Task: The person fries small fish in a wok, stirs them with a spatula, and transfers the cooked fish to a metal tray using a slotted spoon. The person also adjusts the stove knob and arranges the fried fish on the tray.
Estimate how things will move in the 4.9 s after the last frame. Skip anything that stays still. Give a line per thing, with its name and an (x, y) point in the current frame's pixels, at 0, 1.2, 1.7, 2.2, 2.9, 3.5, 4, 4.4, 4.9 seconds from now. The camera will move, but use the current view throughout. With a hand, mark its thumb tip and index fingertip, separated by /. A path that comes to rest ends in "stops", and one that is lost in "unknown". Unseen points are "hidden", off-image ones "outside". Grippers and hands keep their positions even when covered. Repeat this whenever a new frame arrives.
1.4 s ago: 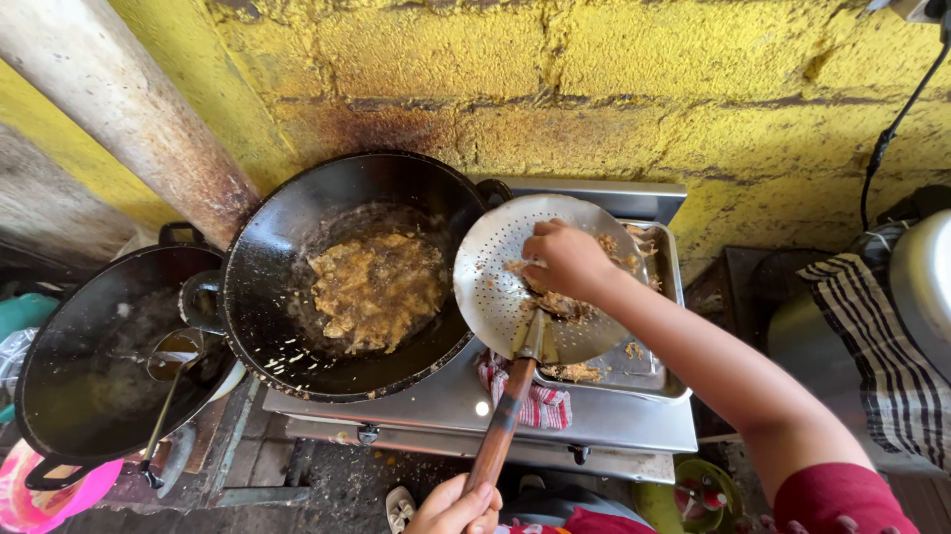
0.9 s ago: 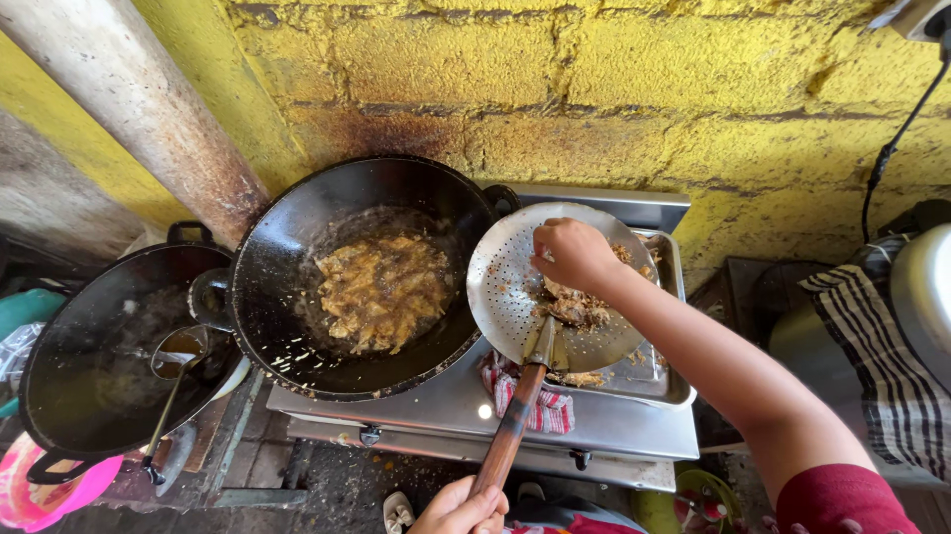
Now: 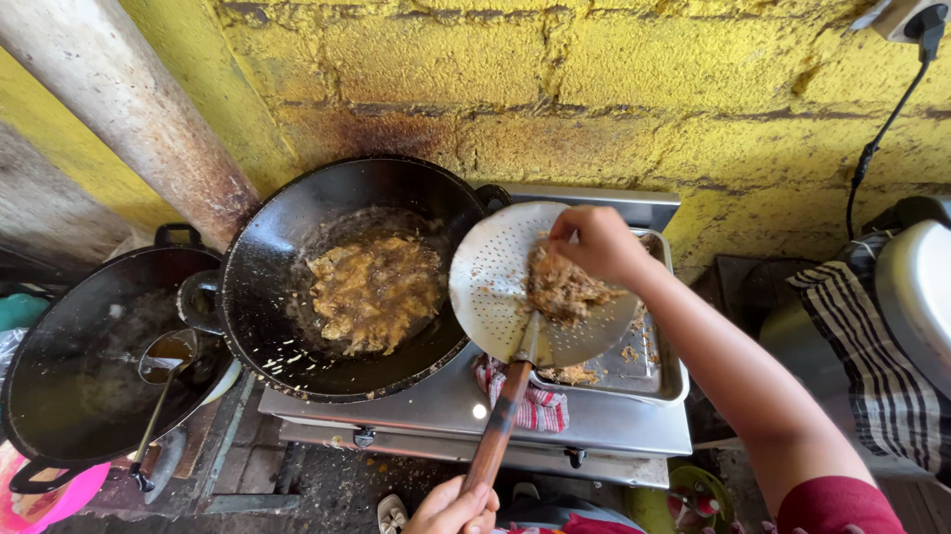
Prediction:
perforated metal skimmer with wooden handle: (538, 301) (494, 286) (487, 286) (491, 286) (531, 286) (548, 301) (543, 300) (506, 289) (501, 288)
small fried fish: (556, 260) (618, 332) (617, 325) (618, 320) stops
small fried fish: (576, 294) (576, 294) (576, 294) (576, 294) (576, 294) (582, 281) (590, 283) (652, 298) (641, 334)
left hand: (482, 490)/(490, 505) (450, 484)/(459, 501) (441, 488)/(453, 499) (442, 486)/(454, 498) (470, 487)/(482, 502) (485, 496)/(493, 509) (484, 495)/(493, 510) (459, 490)/(473, 504) (454, 491)/(470, 505)
right hand: (558, 244)/(557, 236) (633, 333)/(651, 317) (618, 340)/(623, 316) (617, 333)/(629, 309) (640, 252)/(645, 248) (612, 294)/(616, 283) (619, 292)/(622, 288) (677, 304)/(677, 302) (637, 341)/(639, 335)

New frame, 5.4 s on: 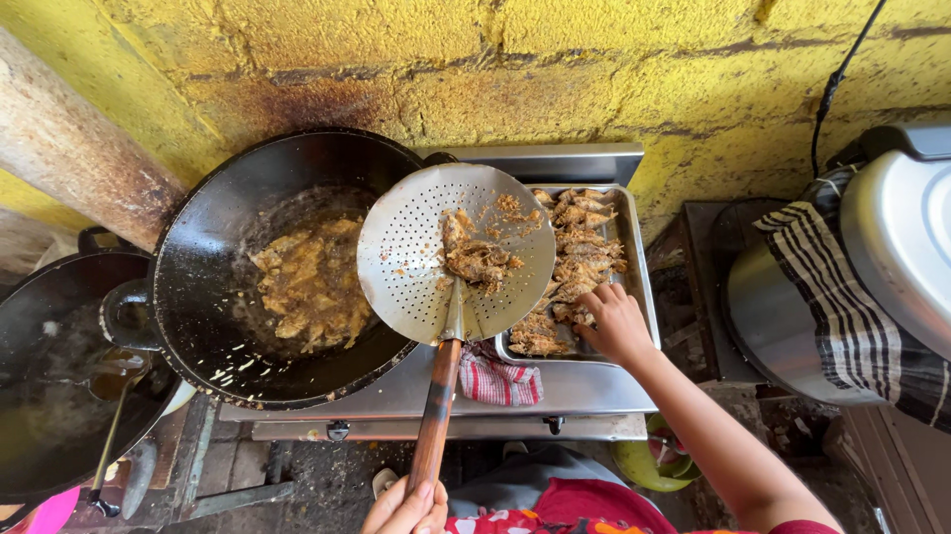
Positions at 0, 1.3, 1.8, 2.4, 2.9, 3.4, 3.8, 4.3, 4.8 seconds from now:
perforated metal skimmer with wooden handle: (456, 270) (483, 272) (488, 274) (462, 272) (456, 266) (455, 268) (460, 267) (463, 264) (496, 269)
small fried fish: (478, 263) (487, 278) (467, 287) (551, 276) (567, 302) (587, 321) (588, 310) (589, 312) hidden
small fried fish scrap: hidden hidden hidden hidden (478, 252) (478, 252) (478, 252) (478, 252) (522, 253)
left hand: (426, 486)/(442, 498) (446, 483)/(458, 493) (448, 479)/(458, 494) (430, 486)/(445, 496) (428, 485)/(447, 494) (427, 485)/(444, 496) (427, 485)/(444, 496) (428, 482)/(449, 492) (451, 485)/(463, 495)
right hand: (577, 329)/(580, 301) (526, 295)/(524, 270) (516, 291)/(511, 268) (606, 259)/(603, 249) (571, 317)/(588, 319) (589, 344)/(592, 317) (587, 328)/(588, 306) (585, 320)/(589, 301) (540, 252)/(545, 239)

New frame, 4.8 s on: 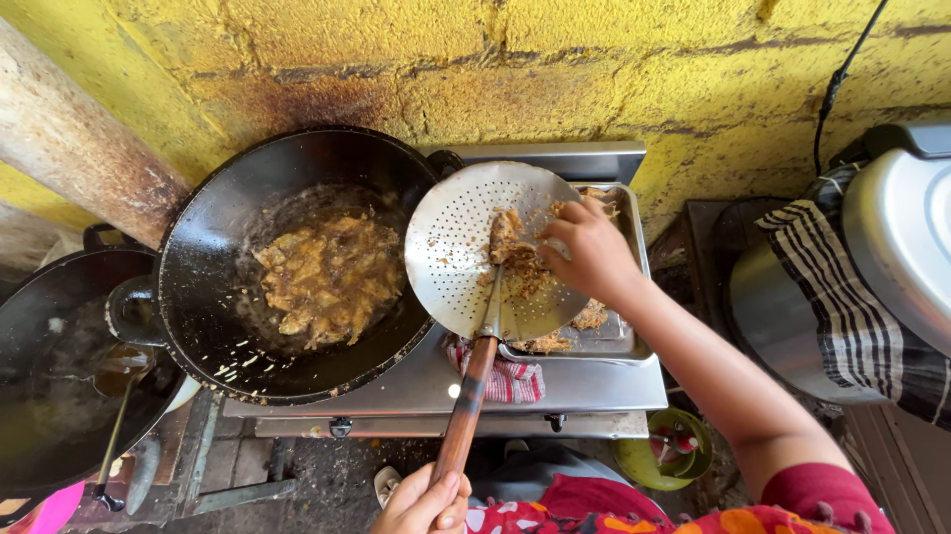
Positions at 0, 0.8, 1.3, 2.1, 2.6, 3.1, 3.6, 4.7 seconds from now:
perforated metal skimmer with wooden handle: (499, 267) (451, 252) (433, 250) (413, 264) (463, 256) (505, 260) (457, 244) (449, 245)
small fried fish scrap: (525, 252) (611, 209) (601, 256) (540, 229) hidden hidden hidden hidden
small fried fish: (504, 233) (504, 233) (504, 233) (504, 233) (504, 233) (513, 233) (634, 198) (584, 341)
left hand: (453, 480)/(465, 490) (419, 458)/(435, 474) (407, 463)/(425, 475) (402, 481)/(421, 490) (434, 466)/(447, 479) (456, 471)/(465, 485) (426, 455)/(439, 468) (420, 465)/(434, 474)
right hand: (543, 250)/(547, 237) (624, 222)/(629, 226) (604, 265)/(610, 259) (531, 234)/(531, 231) (579, 205)/(574, 198) (528, 234)/(502, 227) (637, 225)/(649, 185) (607, 317)/(614, 304)

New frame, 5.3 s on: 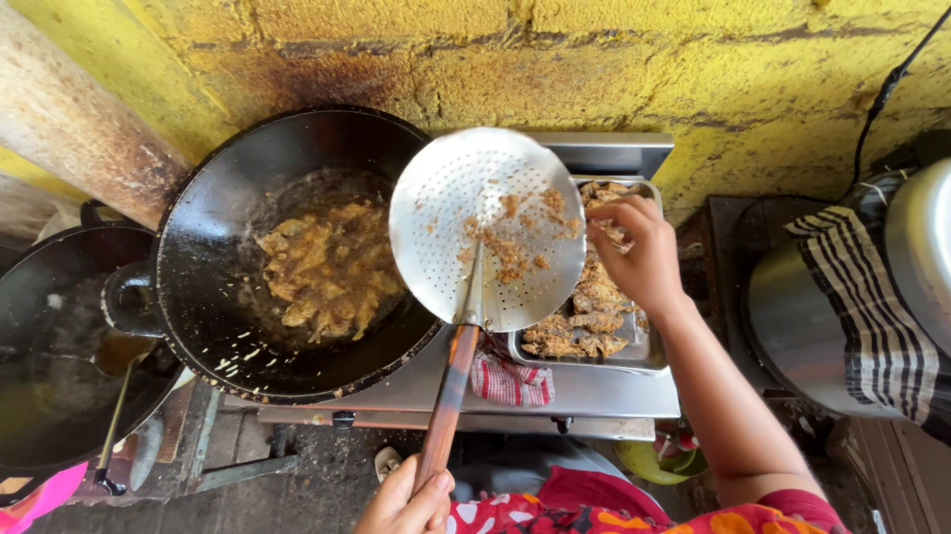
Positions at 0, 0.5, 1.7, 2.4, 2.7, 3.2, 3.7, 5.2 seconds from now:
perforated metal skimmer with wooden handle: (484, 245) (567, 221) (587, 213) (567, 187) (524, 149) (119, 180) outside outside
left hand: (445, 478)/(454, 476) (475, 453)/(457, 445) (492, 450)/(475, 442) (489, 438)/(472, 434) (480, 428)/(481, 434) (257, 457)/(281, 456) (20, 499)/(50, 501) outside/(8, 521)
right hand: (596, 229)/(596, 216) (720, 233)/(721, 232) (593, 258)/(579, 258) (673, 296)/(670, 278) (684, 317)/(678, 299) (580, 294)/(589, 285) (221, 501)/(214, 488) outside

